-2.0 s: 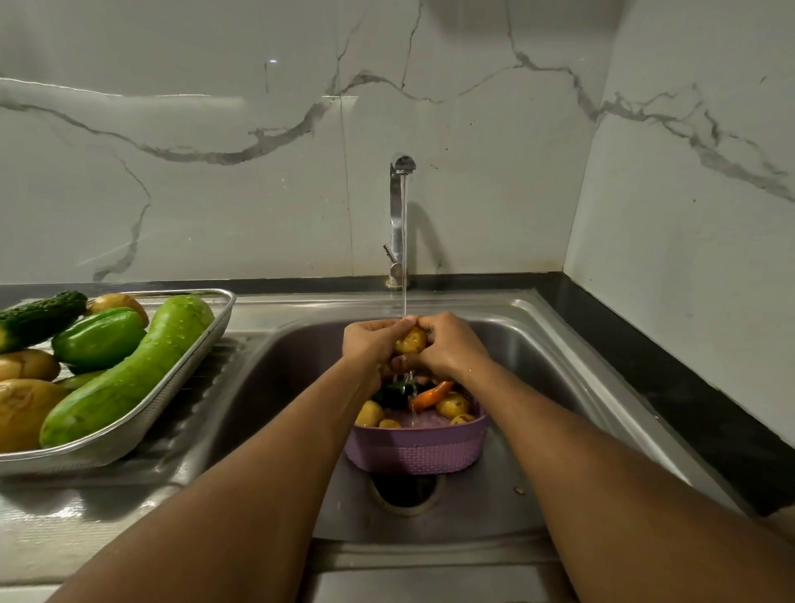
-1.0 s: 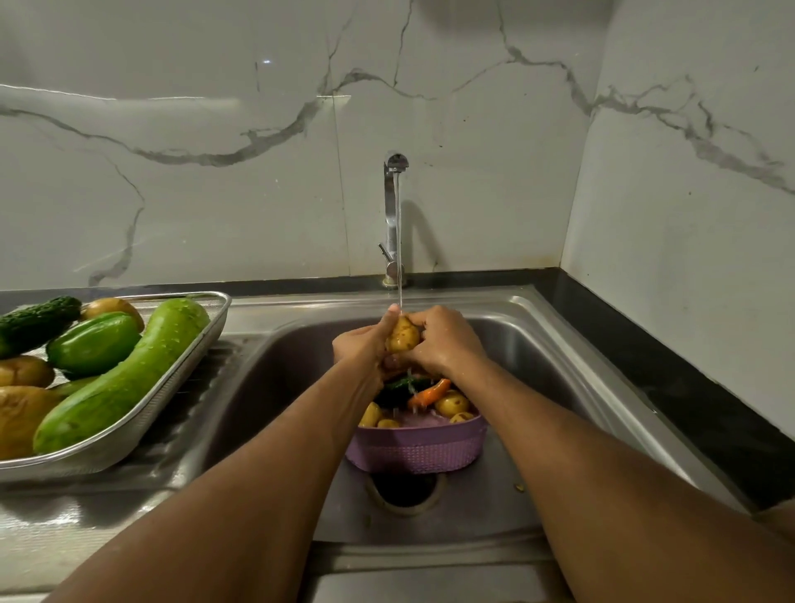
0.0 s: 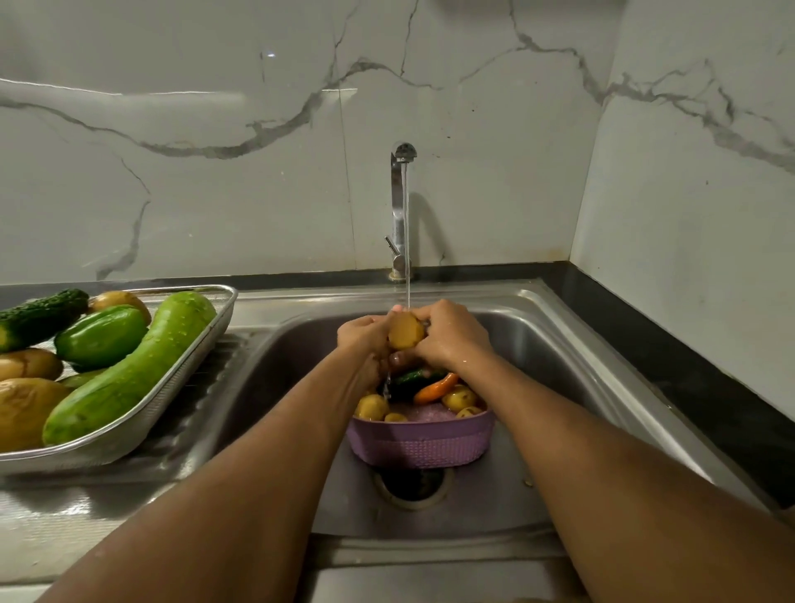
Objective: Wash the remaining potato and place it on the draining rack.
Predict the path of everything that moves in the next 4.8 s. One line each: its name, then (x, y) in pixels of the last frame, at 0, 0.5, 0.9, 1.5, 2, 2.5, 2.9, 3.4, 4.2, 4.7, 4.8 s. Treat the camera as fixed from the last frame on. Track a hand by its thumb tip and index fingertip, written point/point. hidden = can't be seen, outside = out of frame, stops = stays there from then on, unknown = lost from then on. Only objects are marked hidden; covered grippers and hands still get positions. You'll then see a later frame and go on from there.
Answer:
small yellow-brown potato: (405, 329) (421, 331) (412, 335) (413, 340) (418, 332) (420, 336) (414, 332) (420, 319) (416, 327) (415, 334) (419, 340)
left hand: (405, 307)/(403, 324) (415, 325)/(416, 327) (412, 320)/(409, 328) (415, 314)/(406, 331) (409, 333)/(411, 329) (421, 317)/(413, 329) (417, 318)/(416, 329) (418, 321)/(415, 321) (398, 307)/(413, 311) (408, 305)/(410, 315) (411, 313)/(417, 320)
right hand: (392, 351)/(402, 331) (408, 350)/(418, 339) (404, 346)/(408, 329) (412, 346)/(413, 331) (397, 358)/(414, 335) (421, 340)/(421, 325) (394, 354)/(407, 325) (399, 343)/(413, 319) (407, 351)/(410, 298) (408, 357)/(408, 337) (411, 367)/(410, 342)

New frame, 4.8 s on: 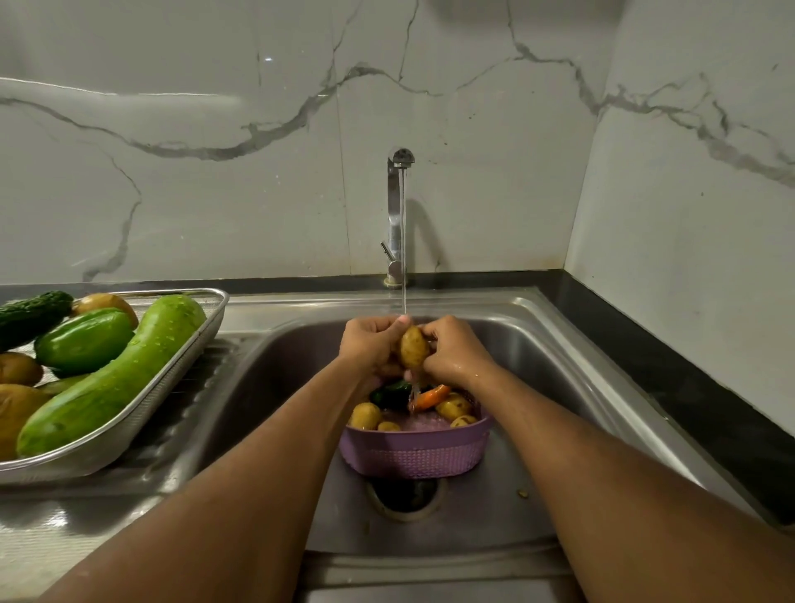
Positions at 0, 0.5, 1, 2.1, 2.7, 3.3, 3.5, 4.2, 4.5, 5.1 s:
small yellow-brown potato: (414, 347) (412, 341) (409, 345) (410, 331) (415, 332) (418, 330) (420, 334) (413, 328) (411, 326) (418, 324)
left hand: (406, 320)/(412, 327) (406, 313)/(405, 321) (395, 327)/(405, 327) (404, 314)/(401, 320) (408, 315)/(416, 315) (406, 305)/(419, 321) (413, 312)/(422, 319) (413, 316)/(422, 324) (397, 302)/(417, 318) (423, 317)/(428, 307)
right hand: (405, 374)/(405, 349) (410, 368)/(405, 344) (403, 355)/(398, 346) (392, 340)/(401, 325) (419, 307)/(409, 318) (435, 309)/(409, 342) (437, 309)/(415, 343) (431, 313)/(410, 342) (427, 305)/(402, 342) (444, 310)/(417, 338)

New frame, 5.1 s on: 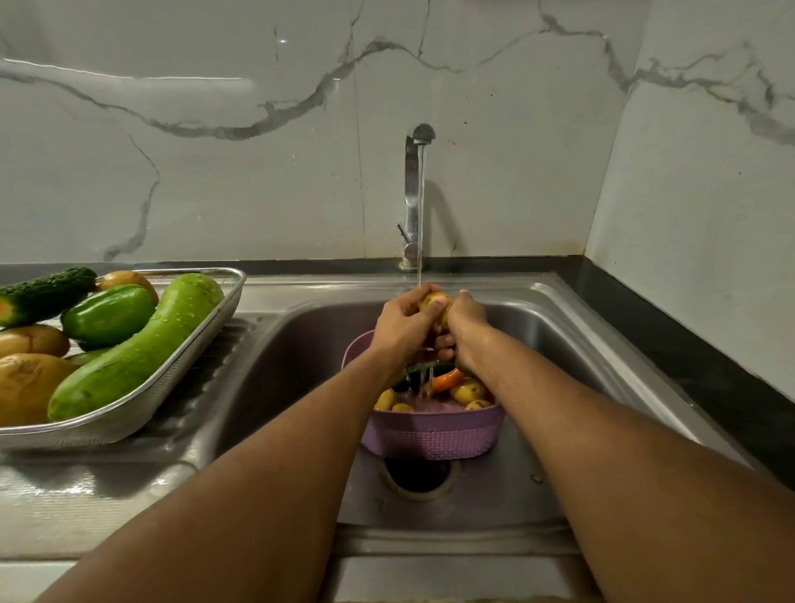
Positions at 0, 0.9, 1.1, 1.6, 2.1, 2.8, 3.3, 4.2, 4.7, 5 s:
small yellow-brown potato: (435, 306) hidden hidden hidden (417, 323) (415, 319) (428, 304) (432, 289) (405, 309) (423, 296)
left hand: (440, 299)/(445, 289) (406, 288)/(410, 297) (413, 284)/(422, 295) (401, 285)/(414, 309) (393, 302)/(407, 332) (390, 302)/(405, 330) (410, 277)/(417, 304) (433, 283)/(428, 284) (383, 287)/(401, 310) (415, 275)/(418, 293)
right hand: (461, 292)/(433, 320) (419, 280)/(414, 311) (426, 278)/(415, 314) (422, 281)/(415, 298) (413, 306)/(405, 326) (422, 298)/(410, 338) (437, 270)/(430, 306) (455, 277)/(426, 311) (413, 285)/(404, 290) (436, 262)/(423, 295)

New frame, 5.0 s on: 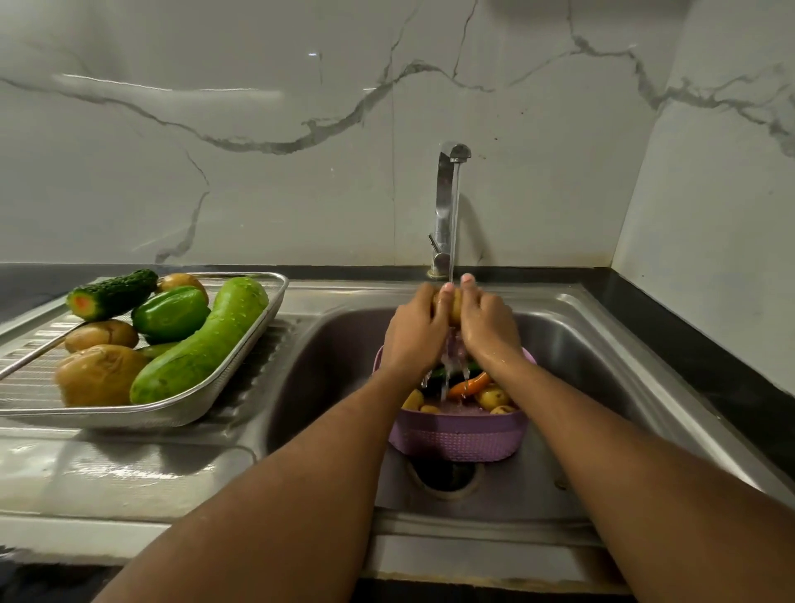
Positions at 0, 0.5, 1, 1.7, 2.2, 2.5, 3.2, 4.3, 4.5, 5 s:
small yellow-brown potato: (455, 305) (459, 325) (462, 343) (407, 282) (276, 267) stops
small oval yellow potato: (412, 400) (412, 400) (412, 400) (412, 400) (412, 400) (412, 400) hidden (415, 390) (436, 348) (450, 330)
left hand: (448, 284)/(450, 302) (453, 270)/(456, 293) (458, 324)/(458, 341) (417, 294)/(402, 262) (287, 252)/(273, 269) (274, 241)/(268, 239) (477, 386)/(462, 385) (415, 399)/(431, 381) (440, 348)/(432, 327) (454, 347)/(450, 309)
right hand: (468, 273)/(453, 303) (477, 259)/(465, 300) (459, 309)/(466, 347) (465, 305)/(456, 346) (456, 322)/(453, 356) (457, 323)/(454, 357) (485, 350)/(482, 359) (445, 357)/(451, 366) (442, 330)/(436, 343) (449, 313)/(439, 325)

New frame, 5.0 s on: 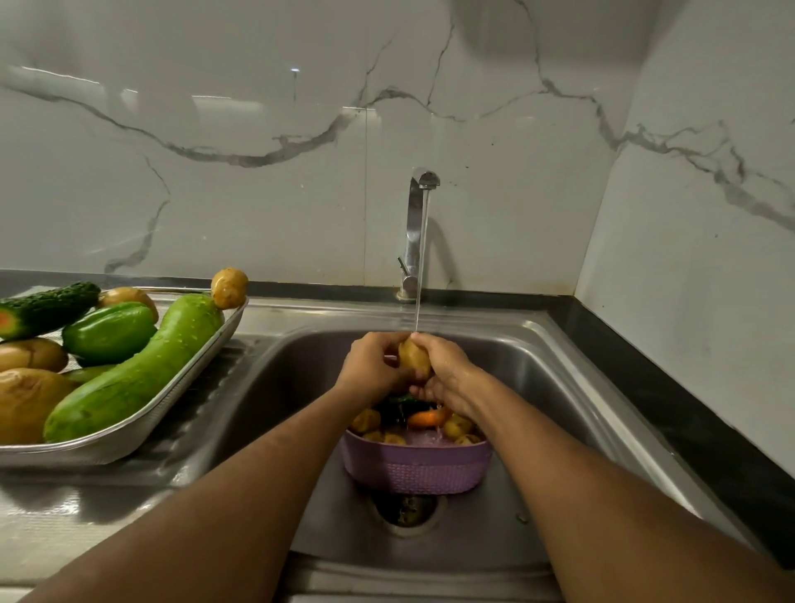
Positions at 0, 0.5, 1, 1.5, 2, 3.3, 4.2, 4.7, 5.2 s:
small oval yellow potato: (414, 358) (409, 354) (410, 350) (413, 358) (413, 345) (411, 343) (410, 340) stops
left hand: (418, 373)/(415, 334) (417, 368)/(417, 335) (413, 359)/(412, 332) (413, 367)/(417, 342) (412, 348)/(423, 339) (418, 348)/(422, 331) (409, 348)/(408, 327) (414, 342)/(417, 326) (412, 335)/(418, 321)
right hand: (414, 338)/(404, 350) (420, 327)/(415, 346) (419, 327)/(411, 330) (416, 334)/(407, 345) (414, 320)/(411, 337) (415, 316)/(413, 328) (422, 334)/(414, 342) (423, 318)/(421, 330) (423, 314)/(420, 337)

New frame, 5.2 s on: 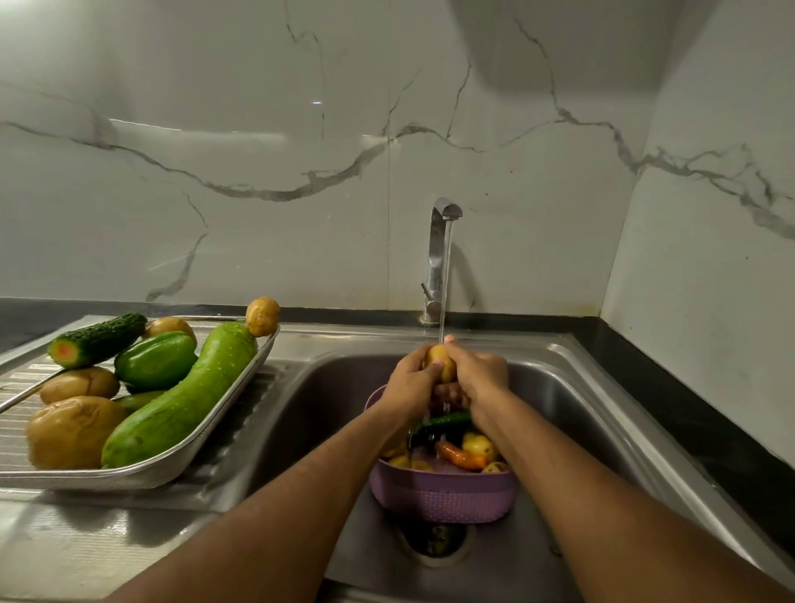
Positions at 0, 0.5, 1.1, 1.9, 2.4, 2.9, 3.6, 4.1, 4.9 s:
left hand: (437, 361)/(442, 346) (435, 369)/(436, 344) (434, 366)/(439, 352) (438, 362)/(428, 342) (424, 350)/(424, 341) (442, 367)/(437, 344) (433, 378)/(434, 346) (431, 380)/(436, 348) (433, 380)/(438, 350)
right hand: (447, 339)/(445, 362) (441, 335)/(444, 360) (441, 345)/(440, 357) (448, 342)/(443, 351) (448, 351)/(438, 346) (440, 346)/(437, 353) (438, 349)/(440, 355) (436, 353)/(445, 362) (440, 356)/(442, 360)

